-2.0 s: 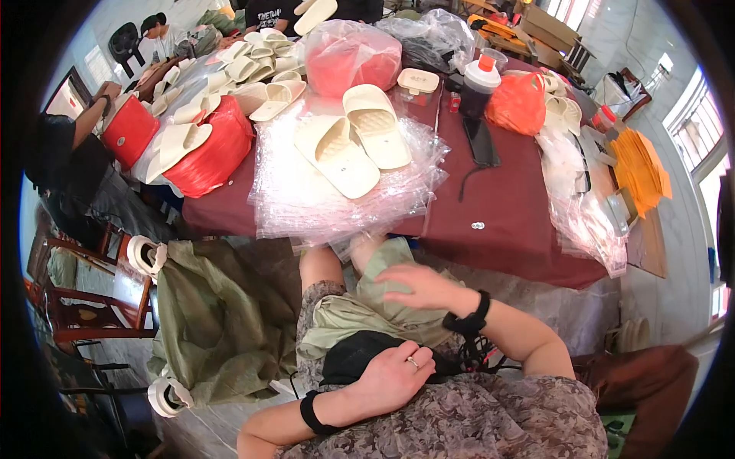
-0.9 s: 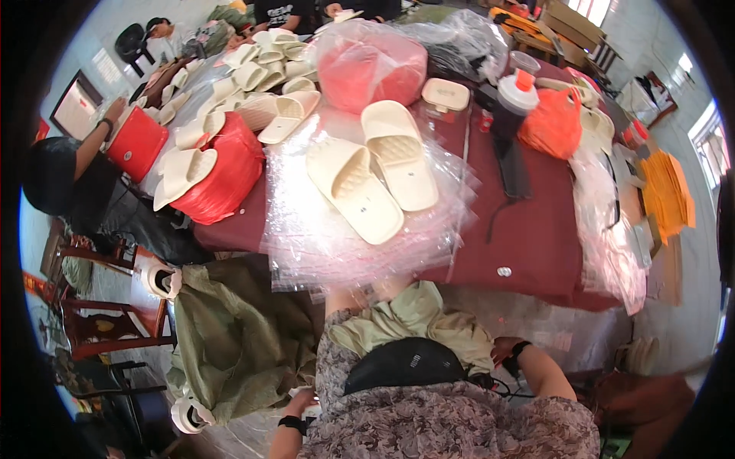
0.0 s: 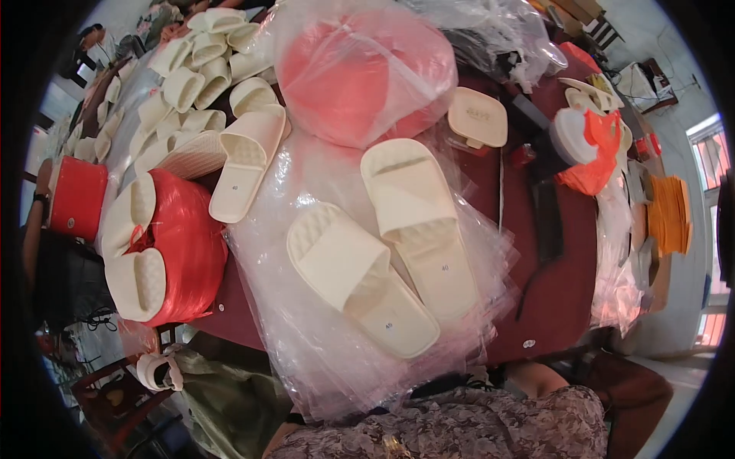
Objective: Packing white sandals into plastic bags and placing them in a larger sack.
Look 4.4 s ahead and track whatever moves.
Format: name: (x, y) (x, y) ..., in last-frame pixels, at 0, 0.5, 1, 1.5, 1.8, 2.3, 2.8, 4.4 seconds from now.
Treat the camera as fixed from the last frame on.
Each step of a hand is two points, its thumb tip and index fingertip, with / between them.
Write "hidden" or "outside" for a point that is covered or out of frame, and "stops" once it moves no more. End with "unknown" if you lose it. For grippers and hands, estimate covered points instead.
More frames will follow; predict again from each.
white slide sandal: (361, 279) (361, 279) (361, 279) (361, 279) (361, 279) (361, 279) (361, 279) (416, 327)
white slide sandal: (419, 227) (419, 227) (419, 227) (419, 227) (419, 227) (419, 227) (419, 227) (464, 266)
left hand: (310, 355)/(321, 357) (303, 362)/(297, 351) (349, 388)/(358, 383) (338, 396)/(338, 389) (342, 416)/(343, 409) (350, 401)/(354, 399) (356, 364)/(348, 338) (346, 341)/(351, 318)
right hand: (481, 364)/(476, 349) (480, 325)/(476, 313) (458, 381)/(461, 367) (470, 389)/(474, 377) (473, 393)/(472, 380) (526, 282)/(523, 276) (393, 267)/(406, 239) (440, 297)/(453, 289)

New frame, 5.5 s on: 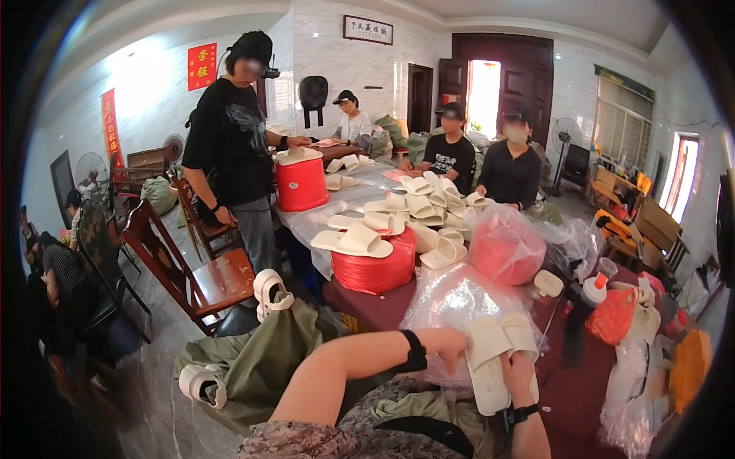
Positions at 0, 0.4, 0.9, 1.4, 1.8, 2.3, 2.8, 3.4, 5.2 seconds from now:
white slide sandal: (487, 365) (489, 362) (487, 363) (497, 361) (539, 364) (451, 396) (468, 397) (458, 399) (452, 344)
white slide sandal: (520, 342) (523, 341) (522, 344) (530, 334) (549, 309) (482, 357) (503, 364) (492, 360) (490, 326)
clear plastic bag: (459, 310) (459, 310) (459, 310) (459, 310) (459, 310) (459, 310) (459, 310) (483, 320) (472, 326)
left hand: (441, 374)/(457, 359) (450, 373)/(461, 352) (453, 374)/(460, 354) (460, 363)/(464, 351) (454, 351)/(459, 348) (462, 344)/(470, 349) (466, 341)/(473, 334) (458, 361)/(468, 349) (459, 348)/(473, 345)
right hand: (503, 353)/(509, 362) (506, 353)/(512, 362) (506, 355)/(512, 363) (520, 358)/(524, 364) (557, 357)/(553, 350) (475, 393)/(478, 392) (485, 390)/(493, 400) (481, 400)/(486, 395) (465, 342)/(472, 341)

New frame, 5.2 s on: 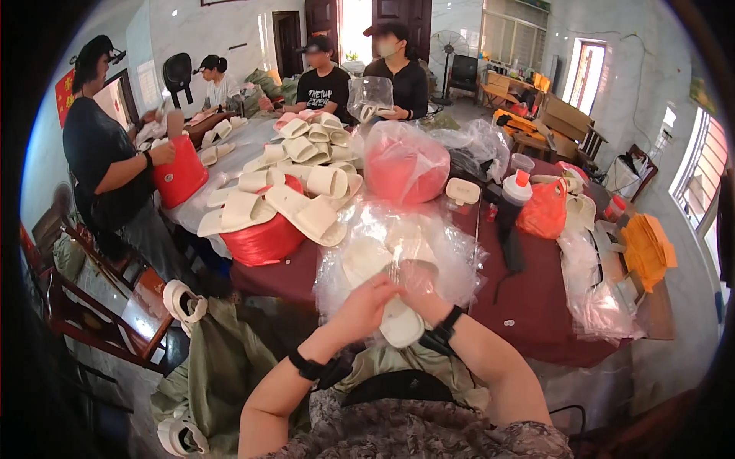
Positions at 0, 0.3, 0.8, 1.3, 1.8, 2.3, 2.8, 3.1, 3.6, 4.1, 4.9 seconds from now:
white slide sandal: (379, 287) (378, 298) (383, 280) (380, 267) (354, 280) (359, 291) (283, 312) (221, 350) (258, 374) (263, 355) hidden
white slide sandal: (413, 255) (415, 268) (414, 248) (425, 239) (401, 285) (403, 292) (335, 331) (241, 362) (275, 401) (273, 377) hidden
clear plastic bag: (393, 262) (393, 266) (394, 260) (391, 268) (375, 282) (380, 290) (314, 311) (228, 347) (267, 384) (269, 362) hidden
large green woven sack: (230, 367) (230, 367) (230, 367) (230, 367) (230, 367) (230, 367) (230, 367) (230, 367) (230, 367) (230, 367) (226, 386)
left hand: (386, 295)/(401, 287) (407, 318)/(427, 306) (377, 328)/(351, 295) (380, 346)/(366, 313) (336, 312)/(359, 309) (371, 337)/(377, 322) (294, 382)/(289, 349) (217, 388)/(214, 381) (255, 402)/(255, 401) (253, 378)/(252, 378) (316, 395)/(305, 394)
right hand: (392, 281)/(400, 276) (400, 298)/(407, 293) (400, 263)/(411, 273) (398, 252)/(408, 258) (422, 353)/(414, 335) (389, 375)/(386, 354) (427, 304)/(428, 285) (421, 309)/(425, 284) (416, 310)/(422, 284) unknown

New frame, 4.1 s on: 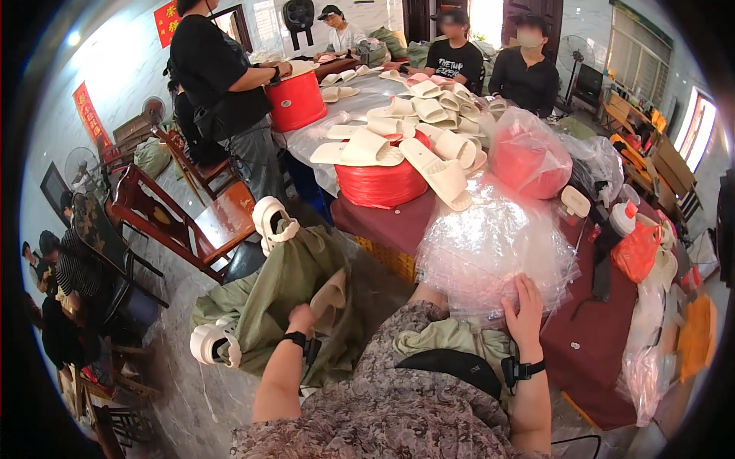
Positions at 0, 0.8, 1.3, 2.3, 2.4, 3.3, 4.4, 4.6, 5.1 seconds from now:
white slide sandal: (435, 173) (435, 173) (435, 173) (435, 173) (435, 173) (502, 118) (543, 282) (550, 284) (555, 263)
white slide sandal: (452, 145) (452, 145) (452, 145) (452, 145) (452, 145) (498, 171) (509, 248) (504, 255) (503, 248)
large green woven sack: (281, 301) (286, 314) (300, 289) (316, 297) stops
left hand: (310, 315)/(308, 314) (364, 351)/(352, 346) (266, 211)/(273, 202) (368, 295)/(349, 275) (387, 262)/(373, 239) (493, 122)/(496, 121) (497, 294)/(505, 267) (489, 307)/(500, 274) (490, 297)/(493, 266)

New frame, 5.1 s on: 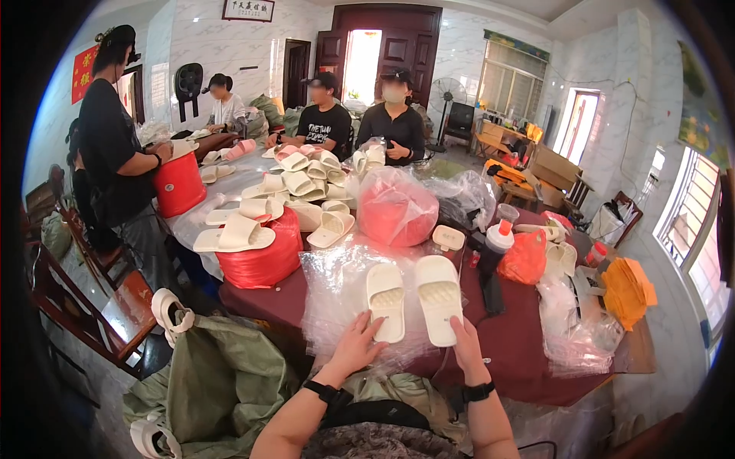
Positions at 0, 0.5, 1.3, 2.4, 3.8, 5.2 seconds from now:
white slide sandal: (440, 299) (423, 302) (443, 285) (415, 344) (403, 292) (398, 314)
white slide sandal: (386, 301) (383, 297) (412, 292) (404, 383) (365, 299) (362, 309)
clear plastic bag: (367, 301) (367, 301) (367, 301) (384, 291) (391, 293) (382, 311)
left hand: (387, 346)/(381, 319) (385, 343)/(378, 318) (385, 350)/(380, 318) (376, 319)/(381, 306) (358, 347)/(369, 318) (330, 331)/(324, 325)
right hand: (456, 318)/(447, 312) (418, 312)/(430, 299) (428, 283)/(434, 294) (415, 374)/(416, 365) (380, 324)/(390, 300) (400, 342)/(404, 324)

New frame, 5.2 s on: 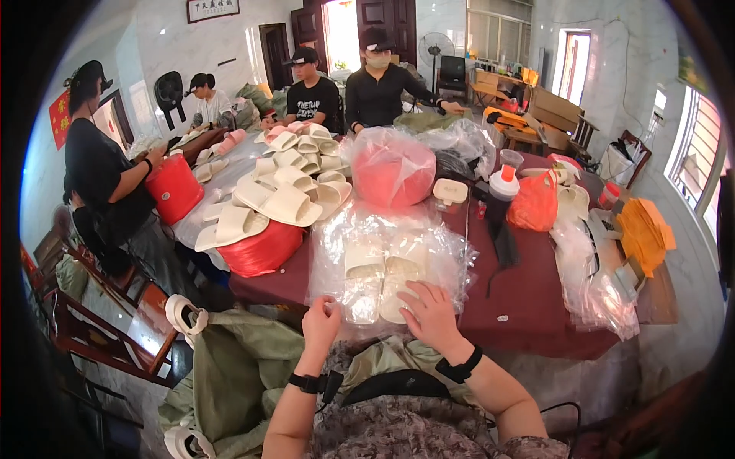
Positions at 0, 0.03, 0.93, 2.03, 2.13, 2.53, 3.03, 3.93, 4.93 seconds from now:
white slide sandal: (403, 279) (404, 278) (409, 280) (238, 327) (237, 356) (272, 385) hidden hidden hidden
white slide sandal: (364, 279) (366, 278) (389, 275) (225, 331) (227, 354) (265, 382) hidden hidden hidden
clear plastic bag: (382, 279) (383, 278) (396, 275) (233, 336) (234, 362) (270, 385) hidden hidden hidden
left hand: (338, 305)/(332, 300) (339, 305)/(331, 298) (403, 295)/(393, 281) (227, 367)/(221, 347) (223, 380)/(220, 364) (278, 401)/(275, 403) (302, 415)/(302, 417) (265, 228)/(251, 200) (316, 229)/(302, 218)
right hand: (409, 309)/(410, 289) (404, 309)/(407, 289) (416, 300)/(426, 283) (406, 301)/(411, 277) (406, 304)/(412, 279) (401, 306)/(405, 280) (404, 308)/(410, 282) (390, 310)/(399, 283) (400, 308)/(409, 283)

